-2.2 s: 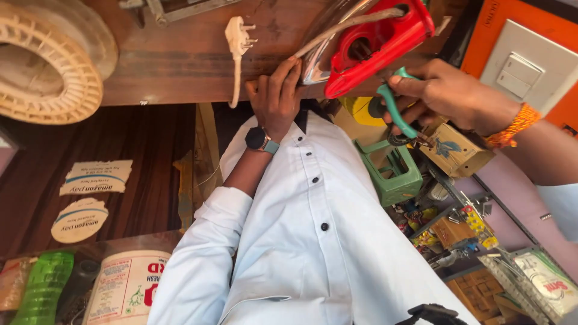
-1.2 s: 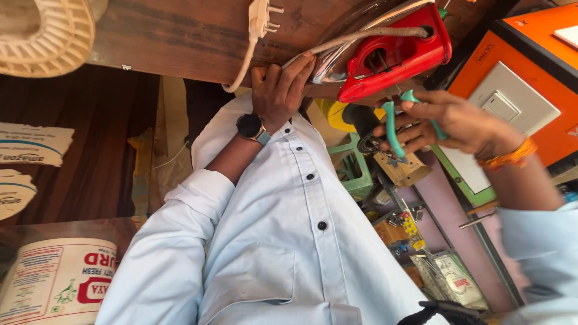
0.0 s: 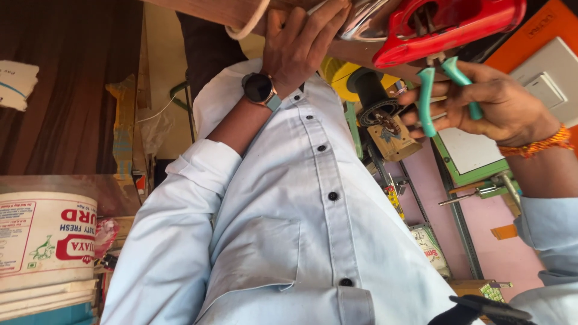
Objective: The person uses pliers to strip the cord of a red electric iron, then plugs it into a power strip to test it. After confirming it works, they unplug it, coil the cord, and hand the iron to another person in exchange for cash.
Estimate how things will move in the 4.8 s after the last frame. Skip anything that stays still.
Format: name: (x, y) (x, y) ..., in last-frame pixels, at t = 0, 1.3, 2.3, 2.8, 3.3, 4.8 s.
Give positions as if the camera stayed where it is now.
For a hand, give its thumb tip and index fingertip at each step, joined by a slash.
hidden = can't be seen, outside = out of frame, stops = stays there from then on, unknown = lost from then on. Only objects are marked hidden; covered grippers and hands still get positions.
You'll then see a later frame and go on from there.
teal-handled pliers: (440, 83) (392, 90) (460, 85) (429, 82) (412, 79) (406, 95)
right hand: (445, 97)/(416, 73) (424, 70)/(384, 96) (468, 75)/(433, 71) (435, 74)/(415, 71) (425, 66)/(398, 82) (403, 126)/(384, 96)

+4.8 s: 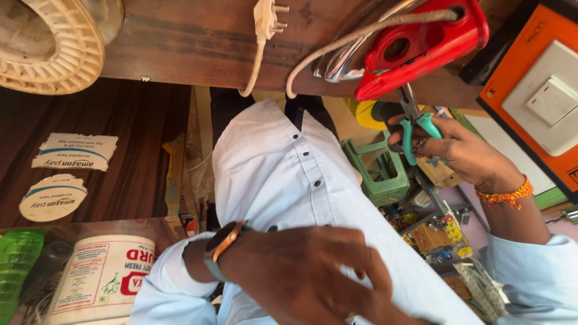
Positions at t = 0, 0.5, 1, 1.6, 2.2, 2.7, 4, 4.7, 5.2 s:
teal-handled pliers: (415, 122) (441, 108) (447, 94) (440, 99) (406, 112) (387, 114) (430, 44) stops
white three-pin plug with cord: (266, 18) (266, 18) (266, 18) (266, 18) (266, 18) (266, 18) (203, 31) outside outside
left hand: outside/(340, 321) (299, 314)/(294, 300) unknown
right hand: (420, 153)/(395, 126) (460, 126)/(415, 108) (469, 115)/(434, 111) (447, 74)/(436, 117) (427, 89)/(400, 123) (412, 90)/(379, 113) (399, 107)/(392, 101) outside (46, 243)/outside

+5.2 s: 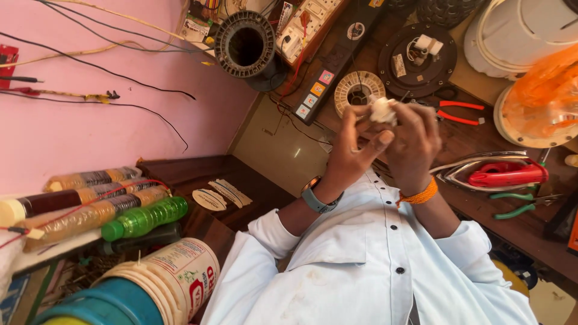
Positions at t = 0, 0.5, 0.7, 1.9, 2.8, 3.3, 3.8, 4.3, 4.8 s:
white three-pin plug with cord: (383, 111) (493, 178) (518, 192) (493, 177) outside outside outside outside (329, 3)
small orange connector with wire: hidden hidden hidden (325, 28) (261, 169) (249, 165) (244, 164) (245, 156) (235, 148)
right hand: (384, 121)/(397, 106) (487, 187)/(506, 186) (512, 201)/(527, 199) (492, 179)/(501, 180) (312, 6)/outside (319, 12)/outside (323, 18)/(323, 1) (323, 18)/(322, 3) (320, 18)/(317, 2)

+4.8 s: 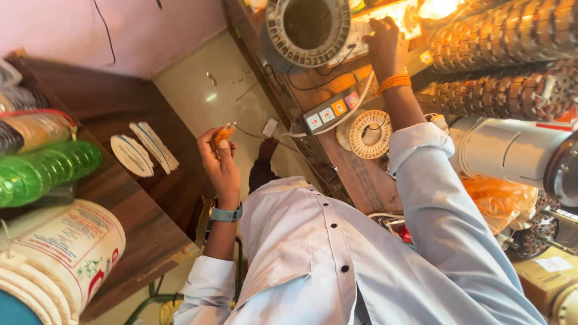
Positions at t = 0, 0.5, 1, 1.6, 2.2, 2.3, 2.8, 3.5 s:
red electric iron: (402, 231) (402, 231) (402, 231) (402, 231) (402, 230) (397, 225) (394, 211) (419, 239)
white three-pin plug with cord: (381, 24) (381, 42) (382, 64) stops
small orange connector with wire: (223, 134) (245, 153) (244, 162) (266, 200) (265, 194) (261, 192) (236, 200) (243, 196)
left hand: (223, 139)/(222, 130) (247, 159)/(244, 146) (247, 166)/(244, 158) (263, 202)/(266, 195) (264, 200)/(265, 191) (263, 199)/(264, 190) (241, 204)/(237, 195) (246, 200)/(242, 192)
right hand: (365, 33)/(373, 15) (352, 198)/(353, 191) (375, 278)/(372, 272) outside (403, 233)/(407, 227) (401, 227)/(404, 221) (387, 209)/(398, 207) (421, 245)/(431, 242)

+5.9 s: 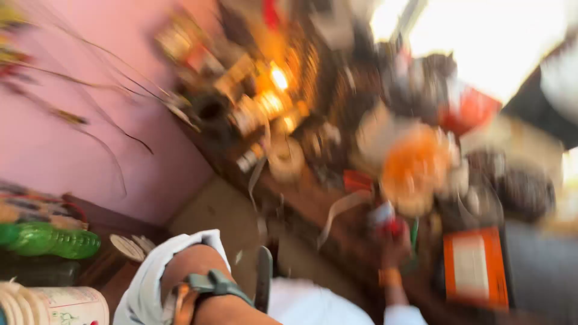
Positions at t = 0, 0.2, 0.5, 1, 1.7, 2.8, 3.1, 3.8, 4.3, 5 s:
right hand: (386, 213)/(391, 213) (388, 230)/(401, 227) (386, 228)/(400, 226) (382, 231)/(397, 225) (384, 231)/(398, 226) stops

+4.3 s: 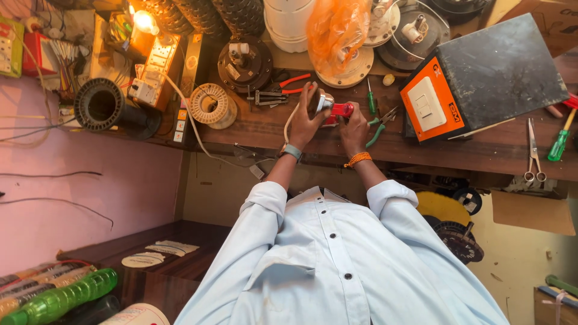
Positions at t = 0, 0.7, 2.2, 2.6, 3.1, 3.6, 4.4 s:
red electric iron: (331, 107) (335, 110) (344, 107) hidden hidden hidden hidden
white power adapter: (143, 91) (143, 91) (143, 91) (143, 91) (143, 91) (142, 82) (60, 23)
left hand: (329, 113)/(312, 89) (312, 100)/(312, 95) (268, 126)/(273, 122) (168, 121)/(163, 117) (164, 94)/(154, 96) (177, 95)/(159, 99) (169, 88)/(155, 92)
right hand: (338, 113)/(348, 103) (341, 111)/(353, 102) (345, 114)/(362, 102) (303, 119)/(302, 116) (148, 86)/(122, 73) (151, 89)/(127, 86) (64, 31)/(38, 13)

